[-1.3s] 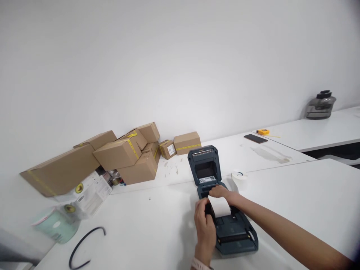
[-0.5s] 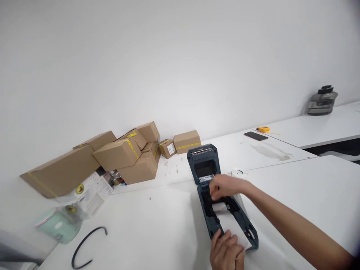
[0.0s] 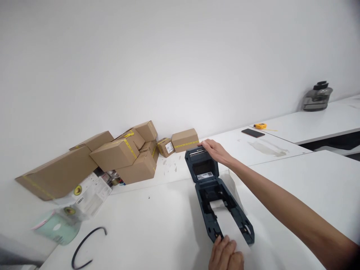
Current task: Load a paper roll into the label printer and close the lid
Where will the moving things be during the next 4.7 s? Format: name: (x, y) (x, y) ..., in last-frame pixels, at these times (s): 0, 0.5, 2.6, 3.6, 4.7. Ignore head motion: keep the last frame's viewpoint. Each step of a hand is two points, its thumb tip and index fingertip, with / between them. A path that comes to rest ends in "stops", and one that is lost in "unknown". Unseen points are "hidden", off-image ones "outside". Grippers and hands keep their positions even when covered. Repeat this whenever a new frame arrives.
dark teal label printer: (218, 202) (222, 212) (221, 211) (218, 203) (219, 204)
right hand: (202, 142)/(197, 148) (239, 230)/(228, 219) (239, 232)/(230, 214) (214, 152)/(215, 144) (214, 197)/(216, 201)

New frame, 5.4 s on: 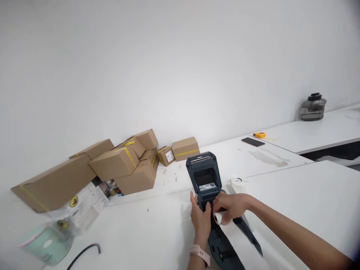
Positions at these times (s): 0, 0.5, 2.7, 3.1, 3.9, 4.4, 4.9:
dark teal label printer: (221, 218) (219, 211) (222, 218) (223, 219) (223, 217) (223, 223) (226, 227)
small narrow paper roll: (221, 218) (268, 207) stops
large wide paper roll: (238, 186) (238, 186) (218, 212) (219, 212) (219, 212) (219, 212) hidden
left hand: (206, 202)/(192, 191) (206, 200)/(192, 191) (201, 201)/(186, 194) (203, 202)/(197, 196) (203, 205)/(199, 200) (194, 231)/(194, 222) (218, 236)/(206, 226)
right hand: (223, 224)/(222, 219) (268, 208)/(263, 202) (219, 227)/(207, 209) (213, 213)/(206, 198) (238, 197)/(237, 189) (222, 167)/(213, 173) (245, 230)/(244, 212)

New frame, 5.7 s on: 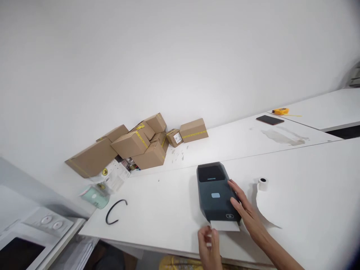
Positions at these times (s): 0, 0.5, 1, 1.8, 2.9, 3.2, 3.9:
dark teal label printer: (217, 194) (216, 195) (213, 194) (213, 188) stops
left hand: (213, 223)/(211, 223) (220, 221)/(224, 227) unknown
right hand: (231, 196)/(228, 183) (228, 198)/(222, 187) (218, 202)/(211, 196) unknown

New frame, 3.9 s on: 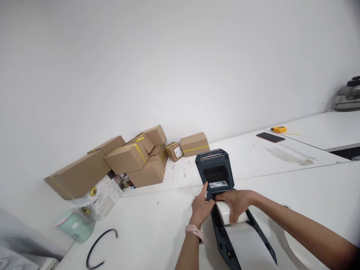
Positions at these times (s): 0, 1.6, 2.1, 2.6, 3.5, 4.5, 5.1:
small narrow paper roll: (286, 208) (253, 203) (240, 207) (229, 210) (232, 221) hidden hidden
large wide paper roll: (230, 212) (258, 185) stops
left hand: (211, 202)/(206, 184) (211, 202)/(204, 192) (214, 201)/(205, 193) (229, 229)/(227, 215) (246, 269)/(250, 267) outside (242, 268)/(235, 245)
right hand: (237, 228)/(218, 206) (252, 218)/(240, 203) unknown

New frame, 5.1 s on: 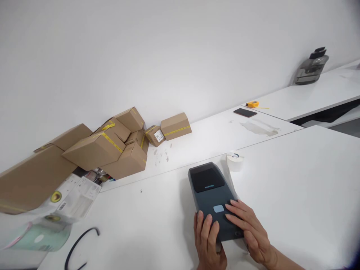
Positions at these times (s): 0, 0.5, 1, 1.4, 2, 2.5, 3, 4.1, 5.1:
dark teal label printer: (215, 204) (216, 206) (215, 204) (216, 202) (215, 197) (215, 199) (213, 196) (213, 198) (213, 194)
right hand: (245, 232)/(228, 216) (249, 236)/(230, 212) (228, 225)/(217, 212) (246, 212)/(232, 190) (200, 136)/(196, 128) (210, 150)/(201, 139) (194, 129)/(191, 134) (189, 146)/(184, 132) (213, 203)/(214, 195)

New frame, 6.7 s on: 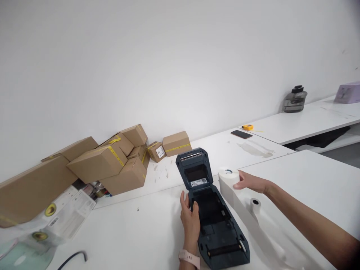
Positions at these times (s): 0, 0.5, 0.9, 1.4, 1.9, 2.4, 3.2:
dark teal label printer: (212, 212) (211, 214) (212, 213) (211, 214) (211, 215) (215, 225) (215, 226)
large wide paper roll: (229, 181) (209, 209) (209, 211) (209, 211) (208, 211) hidden hidden
left hand: (195, 201)/(183, 192) (193, 203)/(194, 196) (193, 203)/(195, 198) (197, 204)/(196, 198) (193, 203)/(195, 197) (184, 227)/(180, 215) (207, 241)/(194, 227)
right hand: (233, 188)/(220, 177) (218, 225)/(202, 207) (214, 228)/(207, 210) unknown

